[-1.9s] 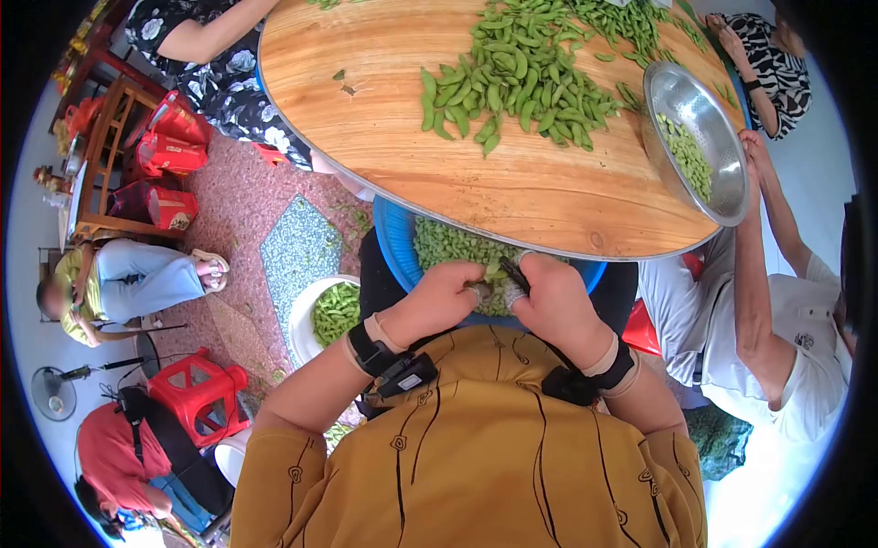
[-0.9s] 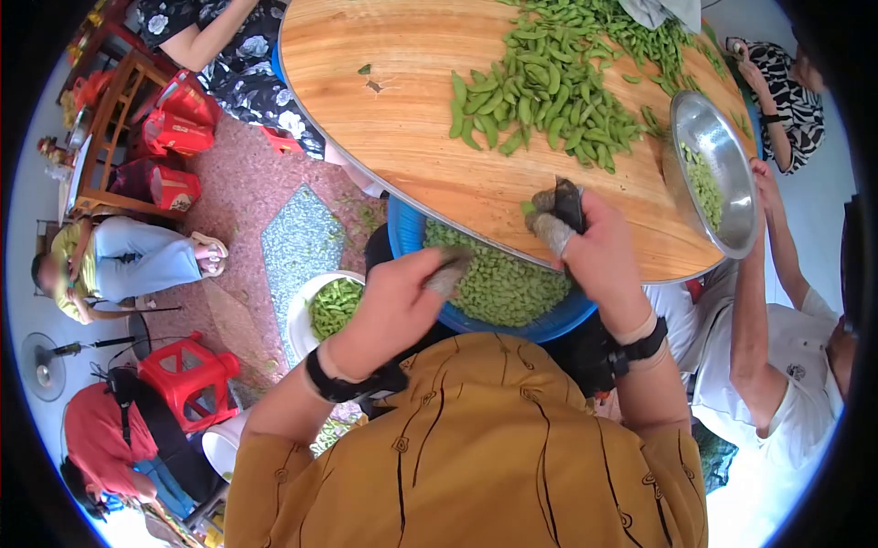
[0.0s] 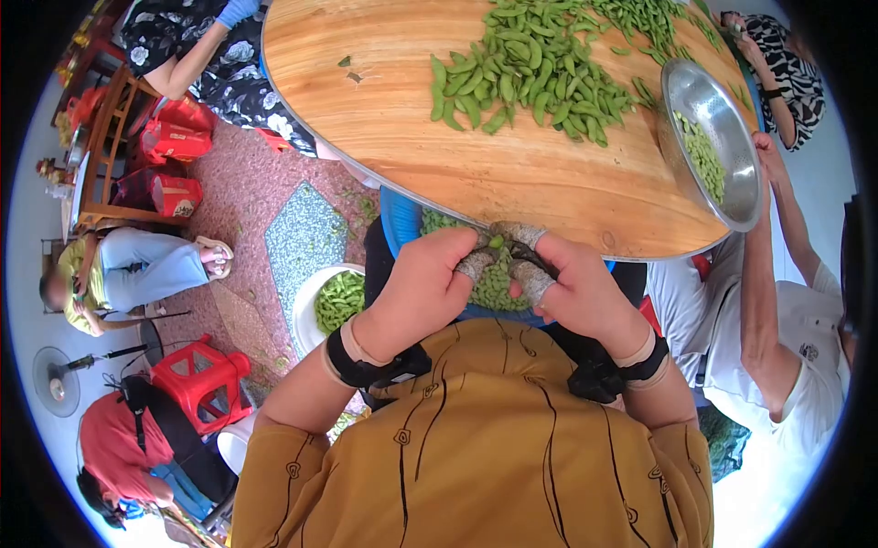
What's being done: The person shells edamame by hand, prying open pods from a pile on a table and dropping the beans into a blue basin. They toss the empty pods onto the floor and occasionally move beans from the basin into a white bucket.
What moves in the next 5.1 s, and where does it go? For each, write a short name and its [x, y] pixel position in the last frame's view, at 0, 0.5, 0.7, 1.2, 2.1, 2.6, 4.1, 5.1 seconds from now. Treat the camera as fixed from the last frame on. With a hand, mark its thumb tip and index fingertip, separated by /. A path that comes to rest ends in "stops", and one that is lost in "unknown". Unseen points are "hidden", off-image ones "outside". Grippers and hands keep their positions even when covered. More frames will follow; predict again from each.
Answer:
small black knife: [531, 258] [536, 257] [547, 279] [550, 265] [534, 111] [567, 217] [535, 269] [538, 274]
green edamame pod: [497, 242] [508, 251] [518, 267] [518, 285] hidden hidden hidden hidden
green edamame pod: hidden hidden hidden hidden [521, 108] [517, 182] [503, 257] [505, 296]
left hand: [463, 261]/[482, 251] [478, 267]/[490, 262] [497, 274]/[516, 269] [503, 282]/[523, 293] [412, 297]/[403, 287] [508, 215]/[524, 205] [484, 288]/[498, 288] [478, 310]/[494, 316]
right hand: [531, 287]/[505, 249] [534, 280]/[507, 251] [533, 282]/[519, 242] [534, 288]/[522, 274] [524, 128]/[538, 120] [541, 229]/[536, 204] [536, 291]/[511, 267] [519, 300]/[516, 294]

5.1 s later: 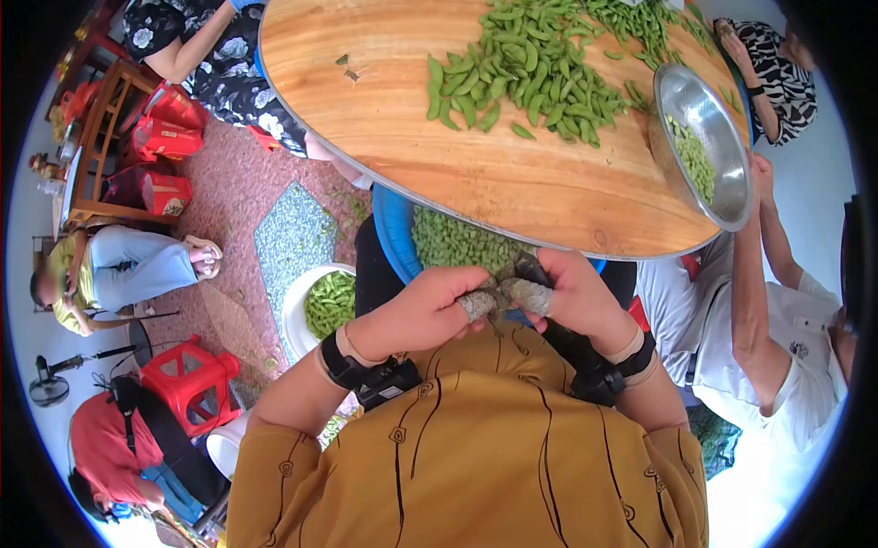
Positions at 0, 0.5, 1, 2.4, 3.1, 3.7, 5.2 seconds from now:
small black knife: [532, 271] [507, 283] [528, 139] [529, 257] [517, 260] [573, 143] [545, 243]
green edamame pod: [499, 293] [435, 303] hidden hidden hidden hidden hidden
green edamame pod: [523, 132] [523, 132] hidden [501, 250] hidden hidden hidden
green edamame pod: [488, 118] [488, 118] [488, 118] [488, 118] [488, 118] [528, 158] [525, 238]
left hand: [473, 307]/[489, 313] [410, 309]/[416, 301] [447, 280]/[438, 264] [477, 258]/[501, 254] [445, 283]/[444, 290] [438, 254]/[448, 238] [492, 252]/[521, 252]
right hand: [514, 297]/[511, 291] [501, 291]/[509, 277] [516, 147]/[535, 149] [527, 280]/[504, 249] [508, 267]/[521, 250] [548, 145]/[556, 146] [540, 257]/[513, 231]

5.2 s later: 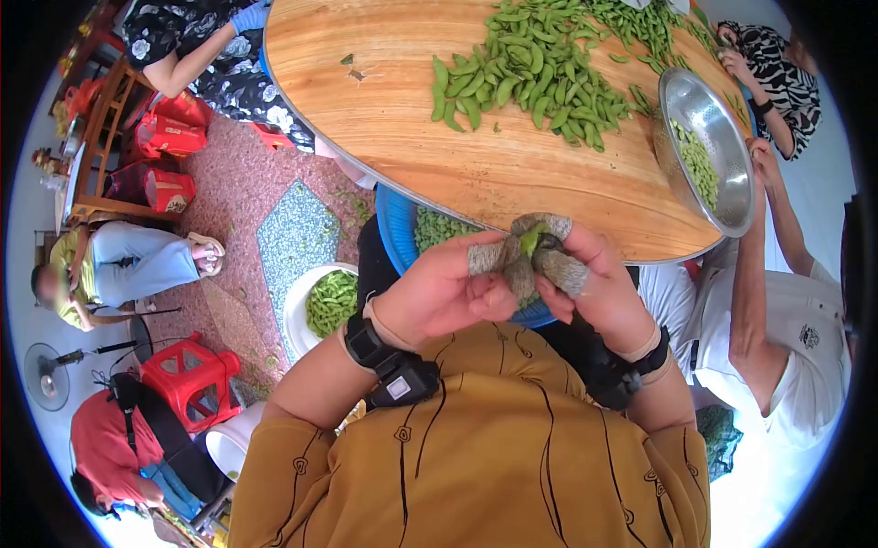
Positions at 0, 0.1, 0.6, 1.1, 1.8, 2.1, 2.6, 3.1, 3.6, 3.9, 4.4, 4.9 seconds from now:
small black knife: [549, 247] [545, 248] [556, 236] [531, 269] [523, 118] [509, 134] [471, 243] [502, 257] [505, 262] [510, 271] [517, 275] [502, 288]
green edamame pod: [530, 241] [524, 236] [528, 230] [514, 221] hidden hidden hidden hidden hidden hidden hidden hidden
green edamame pod: hidden hidden hidden hidden hidden [495, 130] [433, 240] [461, 250] [477, 251] [488, 266] [487, 267] [487, 301]
left hand: [496, 254]/[525, 255] [494, 252]/[523, 249] [495, 238]/[530, 261] [493, 246]/[498, 256] [395, 285]/[391, 275] [432, 309]/[428, 296] [429, 268]/[453, 264] [443, 265]/[462, 253] [464, 276]/[475, 276] [469, 284]/[479, 285] [479, 287]/[477, 279] [478, 314]/[490, 307]
right hand: [544, 260]/[518, 234] [537, 265]/[518, 238] [535, 243]/[525, 244] [537, 289]/[533, 268] [512, 134]/[524, 124] [512, 146]/[520, 137] [461, 267]/[464, 245] [505, 287]/[499, 265] [515, 292]/[486, 268] [517, 285]/[486, 264] [521, 298]/[493, 270] [508, 307]/[515, 288]

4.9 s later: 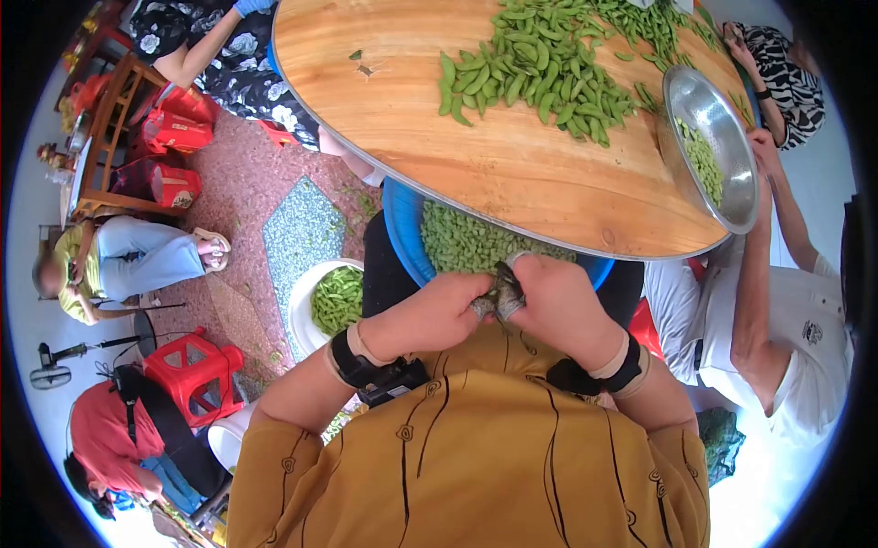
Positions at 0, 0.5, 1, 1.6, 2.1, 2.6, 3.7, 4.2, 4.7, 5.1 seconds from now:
small black knife: [508, 281] [531, 271] [492, 165] [493, 130] [504, 192] [537, 227] [529, 242] [546, 261] [512, 277] [518, 278]
green edamame pod: [458, 112] [458, 112] [458, 112] [462, 124] [480, 189] [497, 215] [503, 238] [515, 263] hidden hidden
left hand: [484, 307]/[495, 300] [479, 299]/[492, 294] [375, 313]/[363, 307] [466, 244]/[477, 232] [459, 217]/[477, 205] [484, 230]/[496, 220] [480, 253]/[487, 255] [499, 266]/[507, 273] [403, 304]/[386, 296] [427, 116]/[445, 94]
right hand: [513, 300]/[521, 281] [522, 294]/[524, 284] [482, 187]/[499, 172] [491, 143]/[502, 129] [493, 212]/[502, 191] [530, 251]/[511, 218] [525, 262]/[499, 242] [527, 285]/[525, 269] [521, 288]/[523, 273] [520, 291]/[526, 275]

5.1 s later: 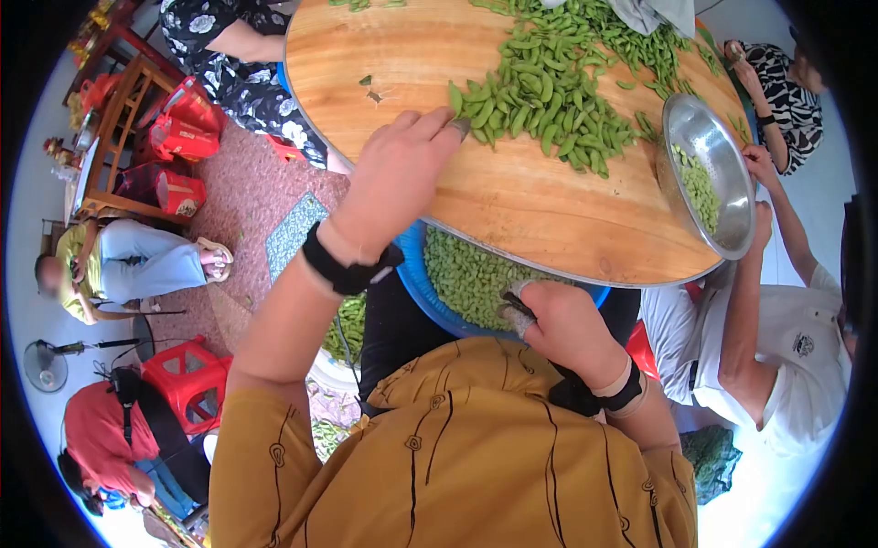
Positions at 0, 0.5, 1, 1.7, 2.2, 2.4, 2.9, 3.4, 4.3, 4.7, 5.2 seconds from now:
small black knife: [517, 304] [543, 281] [557, 254] [542, 277] [540, 278] [542, 281] [525, 294] [536, 291] [536, 125] [567, 169] [553, 245]
green edamame pod: [458, 123] [482, 198] [522, 277] [516, 264] [513, 268] [512, 272] [500, 304] [503, 297] hidden hidden hidden
green edamame pod: hidden hidden hidden hidden hidden hidden hidden hidden hidden [538, 158] [521, 219]
left hand: [436, 148]/[454, 128] [469, 211]/[471, 194] [512, 290]/[521, 299] [496, 279]/[496, 268] [479, 300]/[496, 276] [498, 290]/[499, 286] [480, 315]/[498, 317] [492, 315]/[499, 314] [396, 329]/[386, 319] [453, 322]/[450, 304] [517, 240]/[529, 230]
right hand: [519, 317]/[525, 302] [529, 301]/[533, 279] [543, 267]/[534, 268] [537, 297]/[515, 271] [537, 294]/[517, 277] [539, 298]/[519, 280] [518, 314]/[532, 295] [516, 312]/[524, 300] [513, 139]/[537, 136] [544, 183]/[562, 172] [535, 263]/[539, 239]

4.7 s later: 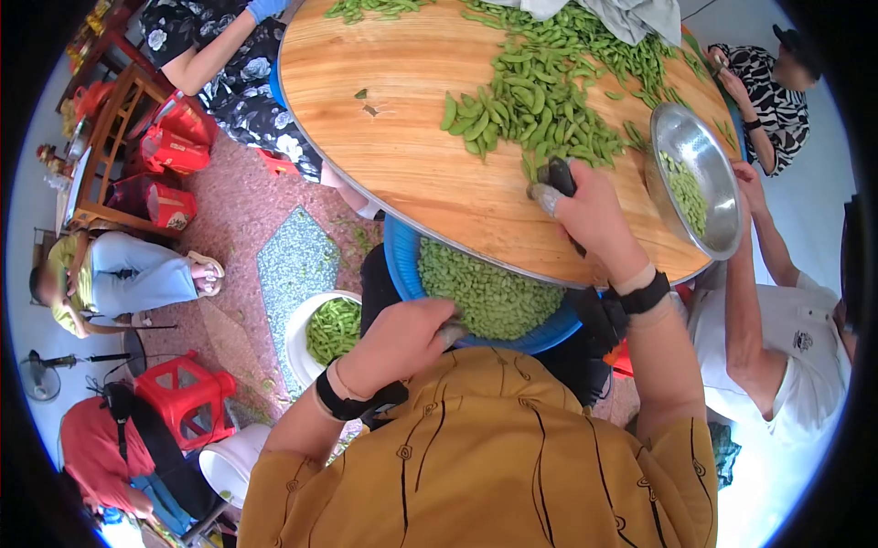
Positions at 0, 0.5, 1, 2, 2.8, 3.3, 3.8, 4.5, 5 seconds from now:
small black knife: [561, 179] [549, 253] [556, 240] [549, 253] [541, 272] [549, 281] [528, 302] [508, 310] [514, 313]
green edamame pod: [532, 170] [518, 229] [523, 250] [518, 248] [514, 262] [501, 285] [496, 318] [489, 320] [486, 319]
left hand: [453, 332]/[450, 314] [514, 249]/[526, 240] [511, 265]/[527, 259] [499, 258]/[501, 247] [502, 285]/[509, 284] [480, 304]/[498, 304] [471, 329]/[490, 335] [471, 331]/[488, 335] [468, 325]/[479, 321]
right hand: [539, 193]/[556, 183] [533, 271]/[535, 248] [545, 259]/[534, 241] [548, 271]/[526, 248] [544, 288]/[522, 271] [535, 306]/[531, 287] [515, 324]/[520, 304] [514, 323]/[516, 312] [508, 323]/[522, 314]

